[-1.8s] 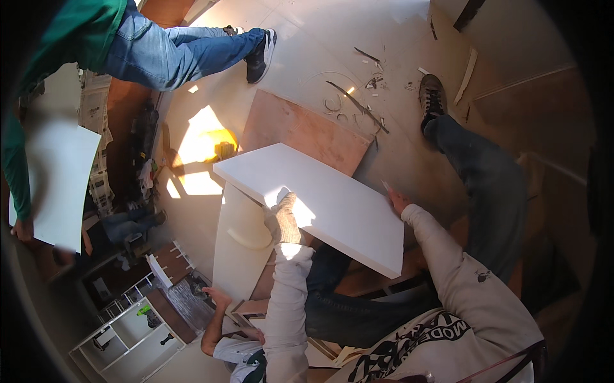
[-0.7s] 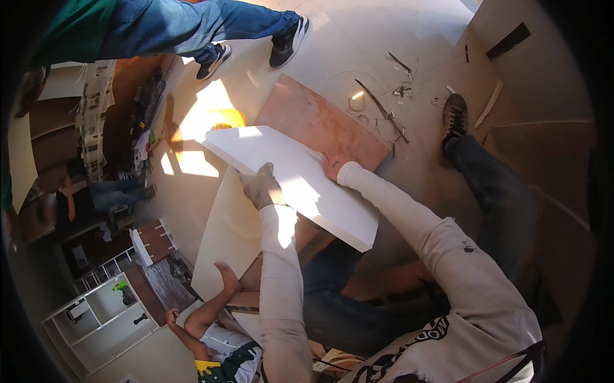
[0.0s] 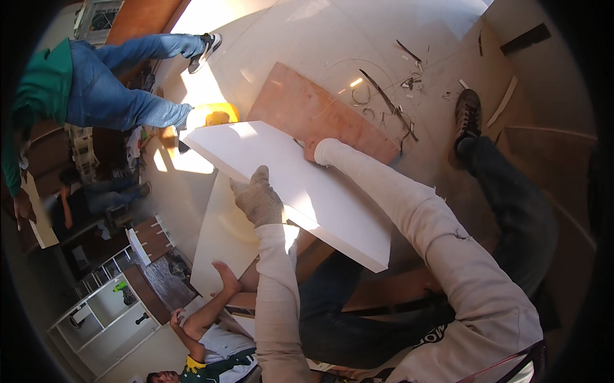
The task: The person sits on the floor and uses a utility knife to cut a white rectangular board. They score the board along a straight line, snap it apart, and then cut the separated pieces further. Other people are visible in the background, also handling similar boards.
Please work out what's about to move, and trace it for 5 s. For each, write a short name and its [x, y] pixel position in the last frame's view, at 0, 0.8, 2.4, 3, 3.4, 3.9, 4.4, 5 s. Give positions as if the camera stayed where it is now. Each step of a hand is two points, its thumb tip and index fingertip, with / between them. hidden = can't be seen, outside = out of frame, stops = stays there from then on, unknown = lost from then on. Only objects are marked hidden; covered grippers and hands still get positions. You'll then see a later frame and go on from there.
utility knife: [300, 145] [331, 162] [331, 161] [290, 140] [293, 141] [296, 142] [308, 149] [287, 141]
left hand: [261, 169]/[232, 170] [260, 167]/[235, 164] [263, 167]/[241, 160] [262, 165]/[250, 163] [263, 169]/[244, 164] [262, 168]/[246, 166] [261, 166]/[246, 162] [263, 171]/[233, 168]
right hand: [310, 149]/[309, 146] [338, 165]/[339, 166] [344, 171]/[344, 170] [300, 144]/[302, 145] [304, 149]/[303, 146] [309, 151]/[311, 151] [320, 156]/[324, 157] [301, 147]/[301, 146]

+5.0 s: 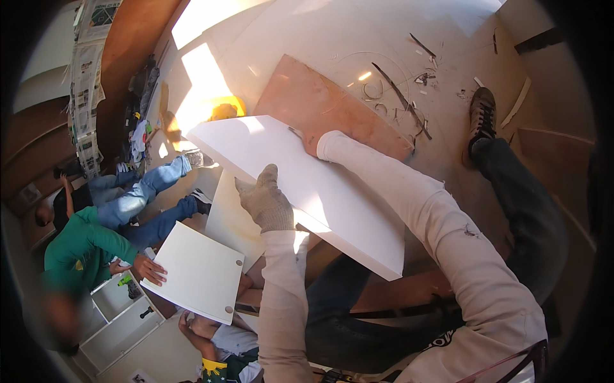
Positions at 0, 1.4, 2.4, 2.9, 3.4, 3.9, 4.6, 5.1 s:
white rectangular board: [302, 185] [307, 183] [285, 164] [272, 162] [265, 162] [280, 157] [284, 159] [286, 163]
utility knife: [296, 133] [356, 165] [390, 169] [368, 170] [366, 174] [406, 140] [405, 144] [409, 151]
left hand: [271, 167]/[240, 163] [269, 159]/[253, 153] [266, 155]/[249, 158] [255, 154]/[232, 156] [277, 163]/[267, 162] [281, 166]/[278, 165] [277, 165]/[275, 166] [288, 174]/[280, 172]
right hand: [311, 139]/[311, 139] [369, 173]/[372, 174] [384, 181]/[390, 183] [363, 185]/[366, 180] [374, 194]/[384, 177] [419, 146]/[427, 132] [413, 153]/[425, 144] [419, 159]/[430, 150]

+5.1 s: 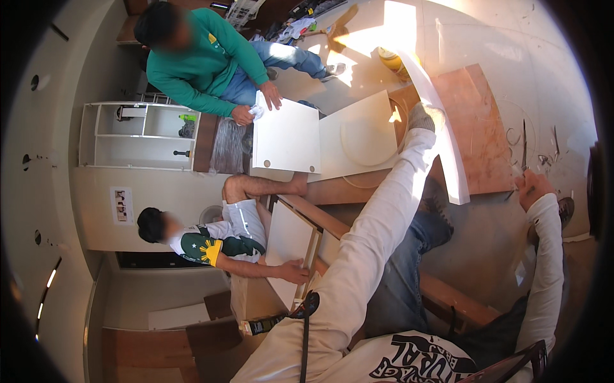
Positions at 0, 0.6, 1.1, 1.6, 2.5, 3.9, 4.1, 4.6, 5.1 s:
utility knife: [518, 172] [483, 176] [457, 147] [458, 151] [466, 185] [458, 154] [456, 145] [459, 149] [458, 154]
left hand: [436, 130]/[432, 124] [441, 123]/[436, 128] [444, 126]/[430, 110] [445, 124]/[433, 108] [445, 123]/[434, 109] [440, 127]/[434, 119] [439, 127]/[430, 116] [436, 130]/[424, 116] [440, 128]/[427, 112]
right hand: [520, 181]/[528, 183] [486, 179]/[487, 180] [461, 153]/[459, 161] [464, 159]/[463, 162] [467, 191]/[466, 197] [463, 165]/[460, 169] [460, 154]/[457, 158] [462, 156]/[459, 163] [462, 162]/[460, 163]

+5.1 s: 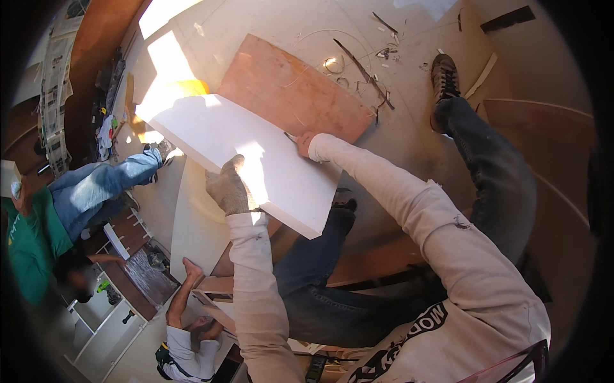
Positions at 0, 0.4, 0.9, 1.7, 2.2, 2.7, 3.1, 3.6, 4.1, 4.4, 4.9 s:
utility knife: [292, 138] [306, 148] [325, 153] [285, 134] [297, 143] [326, 161] [280, 134] [286, 136] [294, 140] [285, 134] [283, 134]
left hand: [239, 160]/[218, 154] [236, 156]/[227, 153] [235, 153]/[235, 155] [235, 159]/[230, 155] [237, 158]/[237, 157] [236, 159]/[227, 155] [234, 159]/[233, 157] stops
right hand: [300, 142]/[301, 141] [318, 157]/[316, 154] [331, 159]/[334, 160] [295, 142]/[295, 142] [310, 150]/[309, 150] [334, 168]/[336, 167] [290, 140]/[292, 141] [297, 142]/[297, 142] [304, 147]/[308, 150] [297, 141]/[299, 143] [295, 138]/[295, 141]

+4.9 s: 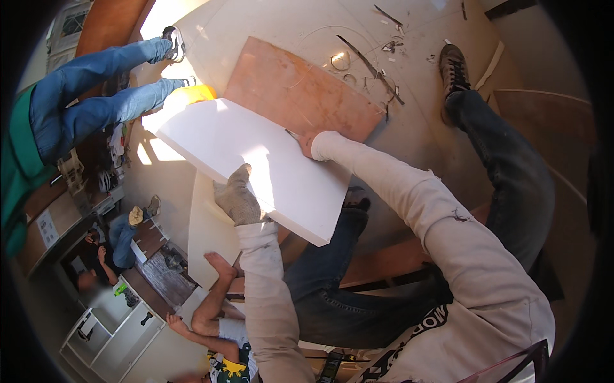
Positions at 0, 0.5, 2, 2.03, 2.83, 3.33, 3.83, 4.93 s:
white rectangular board: [255, 163] [255, 160] [244, 149] [244, 150] [247, 152] [241, 151] stops
utility knife: [293, 135] [312, 146] [324, 155] [324, 155] [349, 174] [327, 152] [314, 150] [325, 157]
left hand: [244, 166]/[245, 164] [244, 168]/[243, 164] [256, 170]/[242, 166] stops
right hand: [304, 139]/[305, 142] [324, 151]/[328, 152] [332, 175]/[327, 145] [333, 177]/[326, 146] [361, 194]/[360, 181] [334, 167]/[331, 152] [326, 166]/[324, 162] [336, 177]/[338, 174]

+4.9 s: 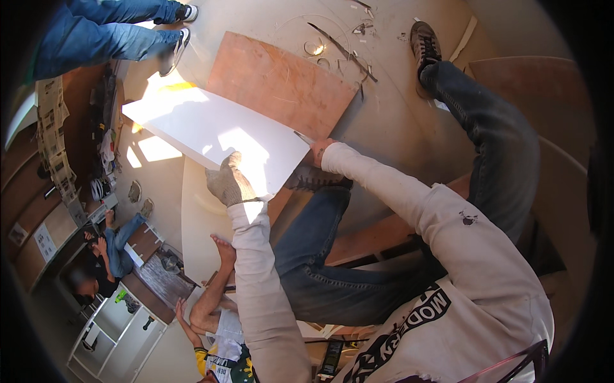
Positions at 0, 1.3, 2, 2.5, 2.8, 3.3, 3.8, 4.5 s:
white rectangular board: [221, 137] [221, 129] [220, 133] [222, 133] [193, 133] [217, 138] [221, 133] [201, 142]
utility knife: [303, 138] [307, 141] [314, 142] [346, 119] [335, 61] [305, 92] [311, 59] [285, 65]
left hand: [234, 154]/[227, 150] [232, 153]/[226, 149] [236, 152]/[222, 146] [251, 142]/[249, 140] [261, 143]/[247, 138] [247, 150]/[244, 154] [256, 139]/[255, 138] [245, 147]/[242, 144]
right hand: [316, 156]/[318, 154] [320, 150]/[326, 153] [322, 154]/[324, 153] [352, 124]/[367, 126] [350, 76]/[363, 74] [326, 107]/[341, 87] [324, 77]/[338, 53] [299, 78]/[299, 52]

